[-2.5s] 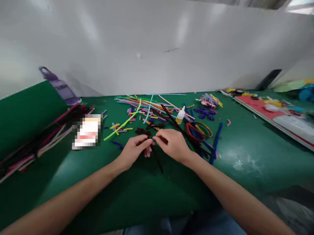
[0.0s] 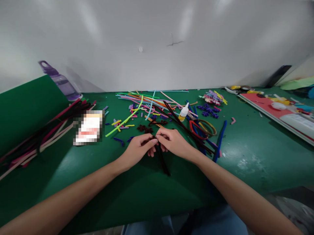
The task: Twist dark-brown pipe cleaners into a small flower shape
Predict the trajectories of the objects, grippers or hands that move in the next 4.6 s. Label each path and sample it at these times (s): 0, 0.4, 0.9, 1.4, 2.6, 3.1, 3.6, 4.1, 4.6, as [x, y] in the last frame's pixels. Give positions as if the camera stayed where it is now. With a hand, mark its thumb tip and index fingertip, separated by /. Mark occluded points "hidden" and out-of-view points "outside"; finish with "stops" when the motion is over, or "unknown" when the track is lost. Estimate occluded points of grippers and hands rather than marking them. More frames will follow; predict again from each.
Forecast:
left hand: [159, 140]/[156, 147] [159, 141]/[157, 148] [159, 142]/[156, 149] [159, 142]/[156, 149] [158, 141]/[157, 147] [159, 144]/[156, 148] [160, 147]/[158, 151] [159, 142]/[158, 151] [158, 143]/[158, 153]

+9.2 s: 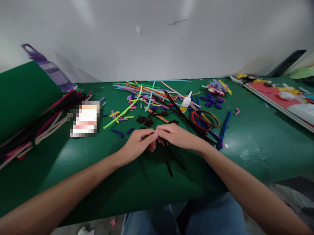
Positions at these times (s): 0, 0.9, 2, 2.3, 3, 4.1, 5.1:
right hand: [157, 132]/[161, 141] [157, 131]/[162, 141] [155, 129]/[164, 139] [156, 128]/[164, 138] [152, 143]/[161, 140] [153, 146]/[162, 144] [154, 145]/[157, 147]

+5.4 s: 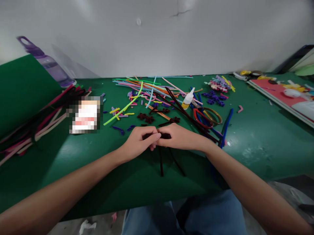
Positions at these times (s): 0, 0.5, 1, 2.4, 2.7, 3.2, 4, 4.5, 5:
left hand: [161, 136]/[156, 145] [161, 135]/[156, 145] [162, 136]/[156, 144] [161, 131]/[155, 142] [159, 128]/[157, 139] stops
right hand: [154, 142]/[159, 145] [155, 142]/[158, 145] [155, 142]/[158, 145] [155, 141]/[156, 143] [155, 135]/[159, 142] [156, 131]/[165, 140] [156, 131]/[162, 139] stops

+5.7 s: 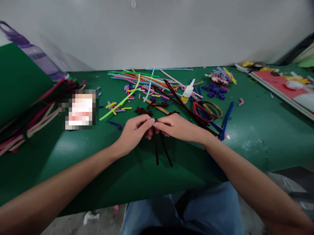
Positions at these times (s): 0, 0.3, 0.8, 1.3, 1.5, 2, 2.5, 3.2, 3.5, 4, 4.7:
dark-brown pipe cleaners: [159, 139] [159, 138] [160, 138] [162, 138] [162, 139] [163, 137] [162, 134] [158, 133] [155, 132] [155, 137] [153, 135]
left hand: [155, 120]/[155, 130] [155, 120]/[154, 130] [155, 120]/[153, 131] [157, 121]/[155, 133] [157, 122]/[155, 133] [154, 120]/[154, 134] [157, 124]/[156, 131] [153, 119]/[154, 129] [154, 119]/[153, 131] [155, 123]/[153, 131] [158, 131]/[150, 143]
right hand: [154, 125]/[160, 134] [154, 125]/[160, 134] [154, 125]/[161, 133] [157, 116]/[166, 129] [158, 116]/[167, 128] [157, 117]/[164, 127] [159, 113]/[165, 125] [156, 119]/[159, 126] [154, 118]/[157, 125] [153, 119]/[156, 125] [154, 127]/[159, 134]

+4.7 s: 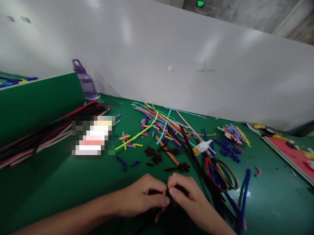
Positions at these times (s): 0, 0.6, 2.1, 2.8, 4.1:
dark-brown pipe cleaners: [166, 201] [166, 189] [168, 199] [164, 192] [166, 194]
left hand: [174, 201]/[161, 213] [171, 184]/[165, 197] [175, 194]/[163, 207] [169, 182]/[163, 194] [171, 180]/[168, 189]
right hand: [168, 188]/[172, 199] [170, 183]/[170, 185] [168, 186]/[172, 198] [171, 181]/[169, 186] [170, 179]/[173, 181]

